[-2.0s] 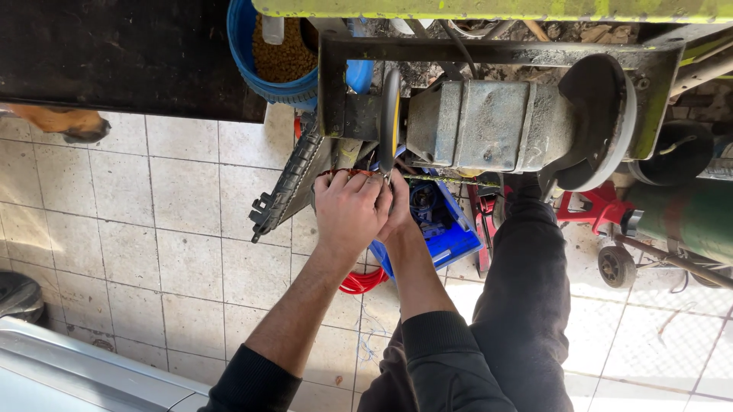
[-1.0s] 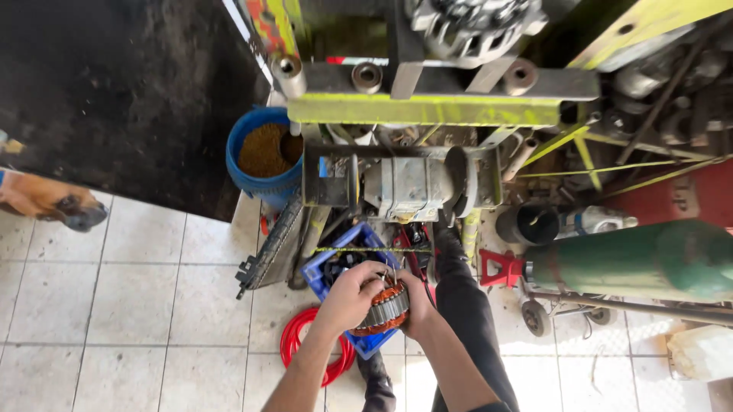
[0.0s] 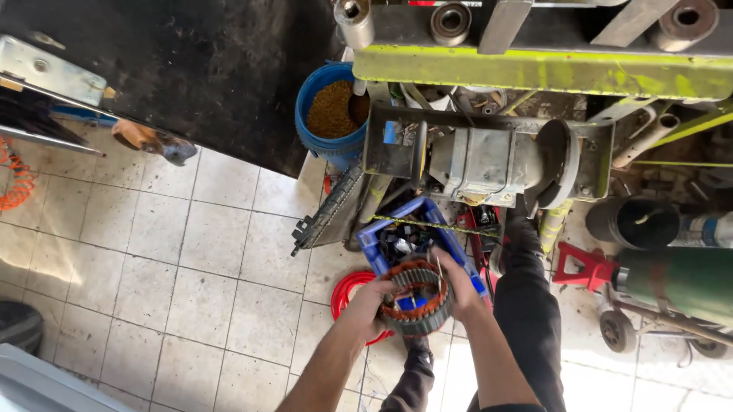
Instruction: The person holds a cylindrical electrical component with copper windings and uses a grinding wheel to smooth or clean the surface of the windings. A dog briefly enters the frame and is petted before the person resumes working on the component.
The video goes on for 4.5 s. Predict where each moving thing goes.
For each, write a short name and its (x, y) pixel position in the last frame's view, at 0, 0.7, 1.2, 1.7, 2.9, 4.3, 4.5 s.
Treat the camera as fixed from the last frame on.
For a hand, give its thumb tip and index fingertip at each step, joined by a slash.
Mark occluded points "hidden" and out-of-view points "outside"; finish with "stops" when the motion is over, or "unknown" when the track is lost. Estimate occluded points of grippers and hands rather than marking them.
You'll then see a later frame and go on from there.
ring-shaped stator with copper windings: (415, 298) (434, 269) (425, 279) (430, 280) (428, 268) (390, 223) (386, 224)
left hand: (402, 282)/(410, 271) (178, 151)/(99, 119) unknown
right hand: (437, 249)/(418, 257) (487, 243)/(445, 252) (480, 249)/(442, 261) (486, 255)/(447, 261) (476, 242)/(445, 252) (418, 200)/(417, 199) (413, 200)/(412, 198)

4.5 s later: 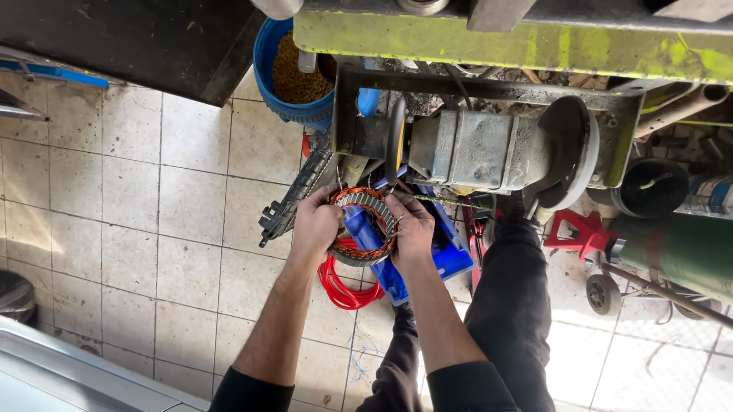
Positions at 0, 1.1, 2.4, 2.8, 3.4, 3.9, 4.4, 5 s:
ring-shaped stator with copper windings: (361, 227) (355, 232) (354, 221) (350, 223) (348, 222) (347, 226) (356, 238) (374, 244)
left hand: (337, 215)/(345, 188) (331, 218)/(344, 193) (336, 206)/(349, 184) (333, 210)/(347, 187) (333, 208)/(350, 185) (331, 213)/(350, 190) (338, 221)/(358, 201) (354, 216)/(363, 204)
right hand: (391, 198)/(391, 194) (392, 203)/(390, 200) (390, 196)/(392, 198) (385, 198)/(387, 201) (384, 199)/(387, 201) (382, 203)/(384, 204) (393, 217)/(399, 207) (413, 227)/(386, 220)

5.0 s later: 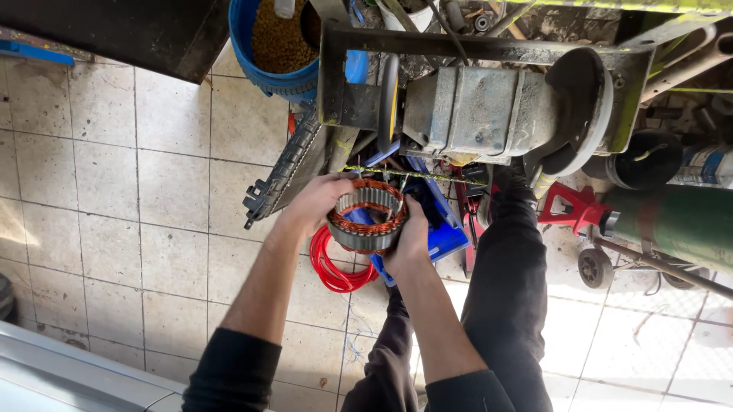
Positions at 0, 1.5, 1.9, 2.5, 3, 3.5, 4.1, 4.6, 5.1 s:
ring-shaped stator with copper windings: (368, 216) (341, 193) (338, 193) (337, 197) (345, 218) (367, 227) (387, 250) (379, 230) (383, 215)
left hand: (346, 187)/(355, 175) (347, 183)/(325, 199) (343, 184)/(325, 197) (336, 187)/(319, 203) (352, 215)/(333, 227) (385, 239)/(368, 241) (345, 206)/(362, 206) (361, 182)/(372, 184) (371, 170)/(374, 168)
right hand: (408, 196)/(380, 190) (380, 171)/(383, 167) (377, 172)/(379, 169) (373, 172)/(375, 171) (379, 187)/(383, 182) (405, 196)/(389, 207) (422, 194)/(391, 211) (438, 186)/(397, 202) (424, 185)/(398, 193)

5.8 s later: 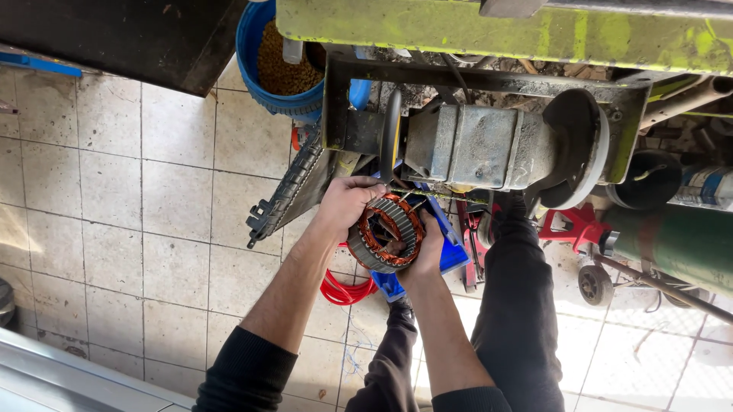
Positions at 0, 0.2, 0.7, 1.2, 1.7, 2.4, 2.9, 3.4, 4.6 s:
ring-shaped stator with copper windings: (385, 232) (385, 231) (382, 234) (380, 236) (382, 252) (398, 246) (410, 237) stops
left hand: (381, 188)/(386, 186) (380, 187)/(384, 186) (377, 189)/(381, 188) (374, 192)/(378, 191) (362, 206)/(373, 201) (352, 198)/(361, 192) (388, 200)/(391, 197) (394, 195)/(394, 192) (399, 194)/(396, 193)
right hand: (425, 213)/(403, 213) (425, 211)/(404, 212) (423, 212)/(400, 214) (421, 213)/(393, 213) (417, 212)/(382, 224) (433, 227)/(428, 226) (423, 233)/(446, 221) stops

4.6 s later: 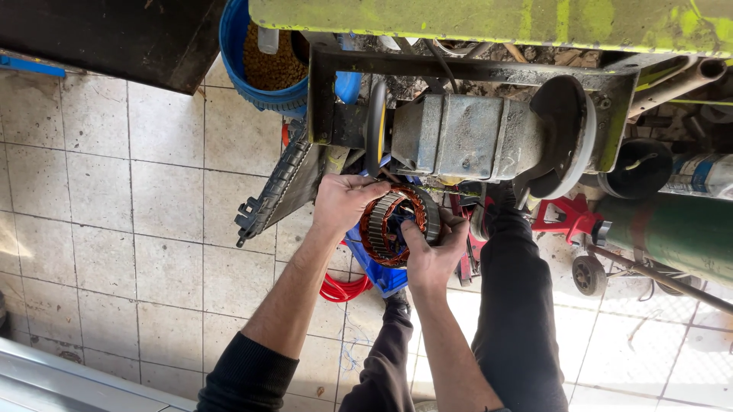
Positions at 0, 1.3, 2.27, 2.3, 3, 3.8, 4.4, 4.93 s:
ring-shaped stator with copper windings: (400, 224) (378, 264) (351, 248) (349, 251) (338, 222) (336, 220) (347, 217) (347, 215)
left hand: (386, 186)/(383, 185) (360, 205)/(367, 223) (324, 201)/(333, 210) (327, 201)/(335, 212) (331, 176)/(328, 195) (338, 174)/(336, 192) (319, 172)/(340, 192) (314, 160)/(346, 178)
right hand: (408, 223)/(436, 213) (416, 239)/(394, 235) (403, 215)/(391, 207) (398, 214)/(387, 206) (374, 190)/(376, 190) (372, 190)/(372, 191) (383, 190)/(382, 189) (384, 188)/(383, 184)

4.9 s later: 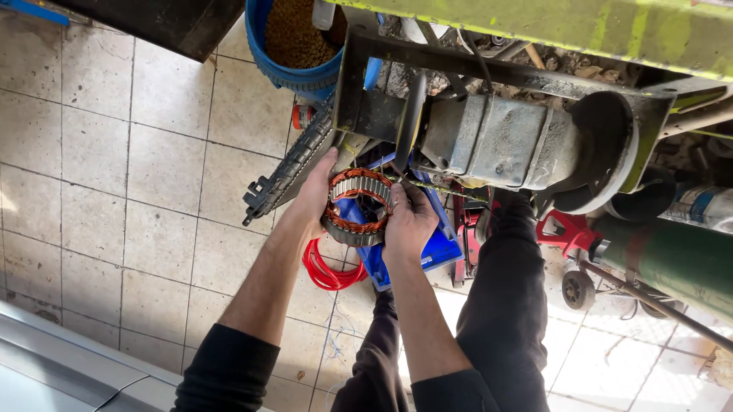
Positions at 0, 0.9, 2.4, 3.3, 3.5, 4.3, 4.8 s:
ring-shaped stator with copper windings: (359, 207) (362, 229) (389, 240) (387, 224) stops
left hand: (332, 148)/(361, 170) (347, 224)/(334, 212) (366, 192)/(378, 185) (385, 173)/(393, 174) stops
right hand: (399, 185)/(397, 180) (406, 199)/(387, 197) (422, 222)/(411, 221) (422, 208)/(404, 201) (420, 207)/(403, 202) (421, 209)/(402, 196) (421, 209)/(404, 201)

